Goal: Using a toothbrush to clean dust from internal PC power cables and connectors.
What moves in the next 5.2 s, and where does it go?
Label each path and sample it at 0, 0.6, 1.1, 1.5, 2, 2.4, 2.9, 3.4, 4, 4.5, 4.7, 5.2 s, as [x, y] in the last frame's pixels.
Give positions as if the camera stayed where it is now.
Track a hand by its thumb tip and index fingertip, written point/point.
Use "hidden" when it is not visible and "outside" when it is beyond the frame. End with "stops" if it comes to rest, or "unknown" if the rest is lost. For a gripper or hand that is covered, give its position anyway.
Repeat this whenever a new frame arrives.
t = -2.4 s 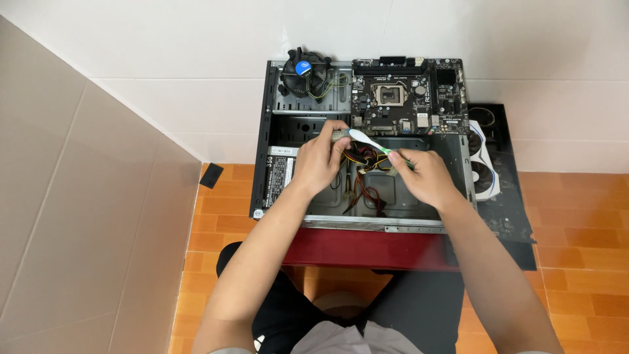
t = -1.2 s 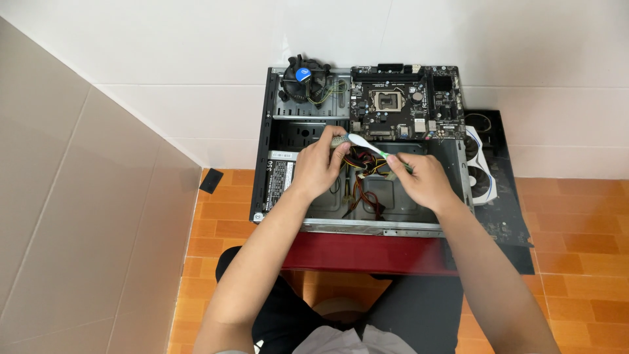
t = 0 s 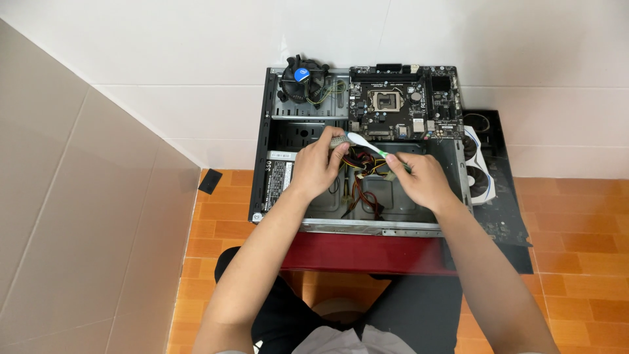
white and green toothbrush: [381, 152] [381, 153] [385, 150] [379, 154] [385, 151] [380, 153] [382, 154] [376, 161] [424, 136] [431, 130] [433, 124] [393, 138]
power cable with wide 24-pin connector: [339, 141] [339, 141] [342, 142] [339, 141] [342, 142] [339, 140] [347, 145] [367, 164] [403, 140] [408, 137] [415, 131] [388, 105]
left hand: [345, 145]/[342, 139] [344, 145]/[341, 139] [344, 145]/[343, 140] [344, 145]/[342, 140] [344, 145]/[343, 140] [343, 145]/[343, 139] [348, 151]/[347, 139] [369, 171]/[363, 161] [364, 171]/[365, 172] [376, 176]/[381, 183] [375, 163]/[373, 175] [360, 146]/[354, 161]
right hand: [388, 158]/[403, 183] [388, 158]/[405, 183] [390, 155]/[402, 181] [388, 158]/[403, 184] [389, 157]/[404, 182] [388, 158]/[401, 184] [391, 155]/[407, 183] [380, 174]/[382, 167] [407, 148]/[404, 159] [413, 144]/[410, 157] [420, 136]/[415, 155] [400, 148]/[401, 165]

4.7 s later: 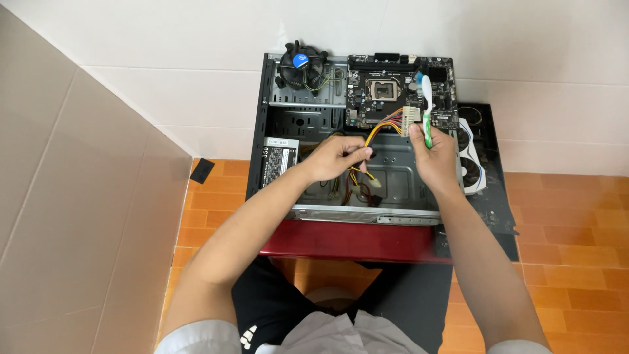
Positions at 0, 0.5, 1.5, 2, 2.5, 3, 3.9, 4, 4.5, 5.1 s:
white and green toothbrush: [428, 114] [388, 127] [383, 130] [376, 139] [387, 128] [379, 137] [381, 138] [387, 130] [379, 141] [382, 135]
power cable with wide 24-pin connector: [410, 120] [384, 93] [385, 98] [385, 99] [386, 99] [385, 97] [387, 102] stops
left hand: [370, 151]/[367, 163] [356, 133]/[349, 149] [351, 131]/[332, 145] stops
right hand: [414, 126]/[409, 145] [394, 138]/[395, 155] [390, 141]/[391, 161] [385, 146]/[389, 169] [394, 137]/[398, 163] [386, 144]/[393, 169] [387, 146]/[391, 169] [394, 141]/[395, 162] [387, 147]/[394, 173] [387, 143]/[398, 167]

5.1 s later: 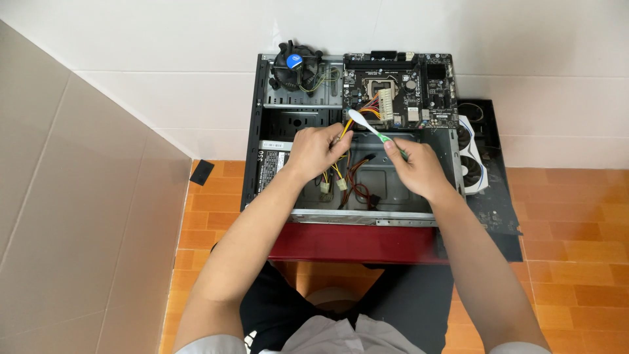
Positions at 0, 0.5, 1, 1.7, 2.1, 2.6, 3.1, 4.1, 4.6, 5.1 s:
white and green toothbrush: [380, 136] [382, 134] [377, 138] [394, 127] [408, 117] [417, 114] [419, 114] [420, 114] [406, 121] [407, 129]
power cable with wide 24-pin connector: [386, 103] [386, 104] [399, 123] [400, 123] [409, 120] [418, 116] [421, 114] [424, 112] [410, 116] [401, 117]
power cable with small white Molex connectors: hidden hidden hidden hidden hidden hidden hidden [348, 149] [362, 147] [362, 136]
left hand: [351, 135]/[329, 148] [351, 135]/[331, 146] [356, 144]/[345, 152] [348, 176]/[356, 158] [345, 174]/[361, 147] [343, 166]/[343, 148] [339, 164]/[344, 137] [360, 165]/[368, 141] [358, 146]/[367, 143] [357, 140]/[354, 136]
right hand: [386, 143]/[397, 168] [391, 142]/[393, 165] [386, 145]/[399, 170] [391, 140]/[406, 159] [406, 132]/[412, 155] [417, 128]/[416, 149] [418, 126]/[416, 145] [417, 126]/[420, 142] [405, 132]/[410, 149] [403, 141]/[404, 150]

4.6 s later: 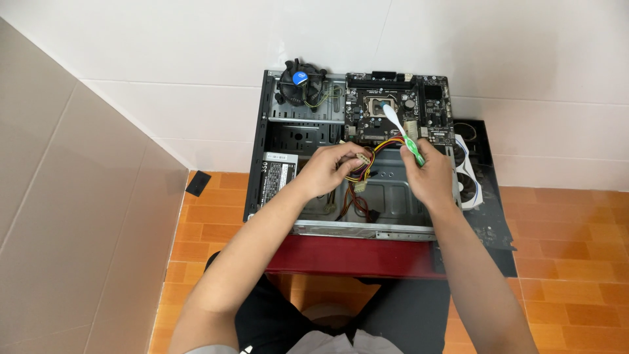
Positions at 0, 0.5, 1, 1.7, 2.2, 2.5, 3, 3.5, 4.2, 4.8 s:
white and green toothbrush: [405, 136] [406, 143] [391, 143] [377, 151] [378, 151] [378, 152] [380, 150] [379, 150] [381, 148] [377, 153]
power cable with wide 24-pin connector: [411, 131] [402, 132] [394, 140] stops
power cable with small white Molex connectors: [363, 159] [363, 149] [353, 135] [347, 138] [347, 138] [347, 138] [348, 139] [348, 139] [344, 135] [348, 134]
left hand: [358, 158]/[367, 155] [358, 153]/[355, 149] [350, 141]/[346, 139] [346, 143]/[344, 144] [349, 146]/[345, 145] [350, 147]/[344, 145] [350, 147]/[346, 145] [349, 146]/[347, 144] [345, 142]/[346, 134] [339, 139]/[351, 123]
right hand: [404, 146]/[409, 163] [402, 154]/[402, 163] [395, 153]/[400, 180] [382, 158]/[396, 185] [381, 159]/[399, 185] [382, 160]/[398, 186] [383, 158]/[400, 185] [384, 158]/[400, 185] [386, 157]/[401, 183] [381, 162]/[399, 185]

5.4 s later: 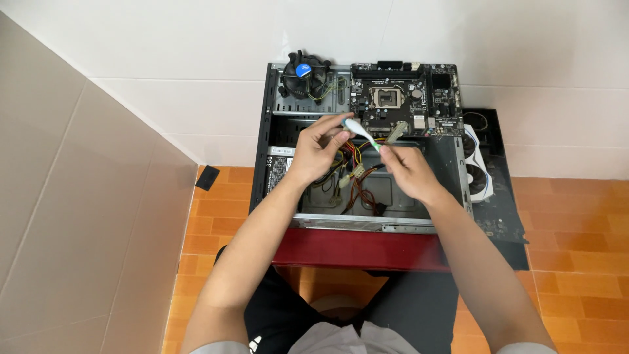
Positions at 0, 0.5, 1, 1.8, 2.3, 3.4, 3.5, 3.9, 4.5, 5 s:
white and green toothbrush: [375, 145] [378, 140] [379, 137] [382, 136] [383, 133] [377, 144] [375, 147] [386, 143] [404, 130] [390, 134]
power cable with small white Molex connectors: [348, 126] [349, 126] [349, 124] [353, 126] [353, 127] [369, 153] [371, 154] [376, 151] [385, 141] [362, 116]
left hand: [348, 131]/[353, 113] [356, 137]/[348, 111] [355, 135]/[342, 111] [357, 137]/[342, 112] [357, 138]/[343, 113] [365, 152]/[363, 130] [365, 156]/[369, 133] [370, 169]/[364, 149] [361, 153]/[360, 157] [349, 132]/[344, 144]
right hand: [382, 146]/[391, 175] [385, 146]/[399, 175] [385, 142]/[401, 171] [389, 141]/[402, 169] [391, 139]/[401, 169] [372, 160]/[374, 152] [373, 162]/[375, 162] [379, 156]/[379, 152] [389, 145]/[390, 143] [390, 145]/[389, 158]

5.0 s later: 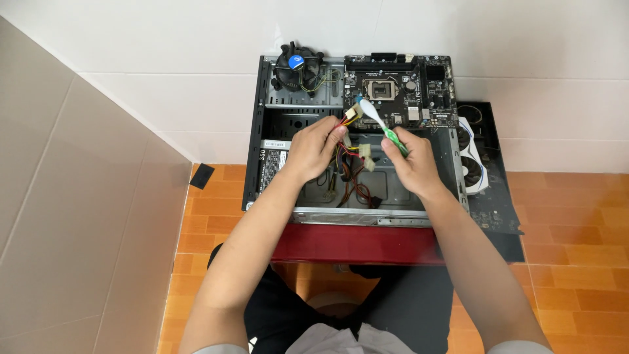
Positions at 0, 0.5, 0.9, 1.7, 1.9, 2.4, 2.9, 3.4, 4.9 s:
white and green toothbrush: [385, 129] [381, 127] [374, 133] [379, 130] [373, 135] [377, 132] [372, 132] [367, 138] [376, 131]
left hand: [343, 127]/[338, 139] [335, 123]/[340, 128] [336, 125]/[339, 128] [328, 120]/[340, 129] [332, 116]/[336, 132] [335, 118]/[334, 136] stops
right hand: [385, 140]/[384, 153] [386, 135]/[392, 159] [379, 140]/[387, 165] [383, 136]/[389, 160] [378, 141]/[387, 165] [382, 137]/[392, 164] [378, 139]/[393, 166] [373, 146]/[390, 169] [380, 137]/[391, 163]

